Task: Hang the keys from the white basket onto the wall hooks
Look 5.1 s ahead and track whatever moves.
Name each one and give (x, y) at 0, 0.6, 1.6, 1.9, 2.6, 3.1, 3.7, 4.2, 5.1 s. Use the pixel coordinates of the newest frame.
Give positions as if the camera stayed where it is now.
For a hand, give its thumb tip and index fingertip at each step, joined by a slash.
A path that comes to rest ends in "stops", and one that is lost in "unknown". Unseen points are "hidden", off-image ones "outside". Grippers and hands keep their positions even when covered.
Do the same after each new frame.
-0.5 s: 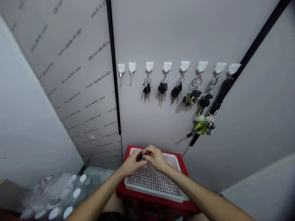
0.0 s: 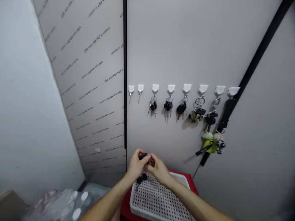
bunch of black-headed keys: (144, 157) (150, 155) (143, 156) (140, 147) (140, 99) (138, 103) stops
small bunch of black keys: (142, 178) (142, 178) (142, 178) (142, 178) (142, 178) (142, 178) (140, 185) (134, 128) (129, 101)
left hand: (148, 157)/(145, 155) (143, 150)/(143, 148) (145, 153)/(145, 155) (145, 140)/(144, 142) (138, 92)/(139, 94) (135, 109)/(138, 103) (137, 171)/(140, 166) (136, 127)/(137, 130) (135, 122)/(133, 118)
right hand: (146, 166)/(144, 160) (159, 155)/(159, 158) (152, 154)/(150, 150) (147, 146)/(145, 145) (142, 99)/(139, 95) (145, 135)/(140, 133) (143, 178)/(142, 182) (138, 122)/(136, 123) (147, 118)/(144, 108)

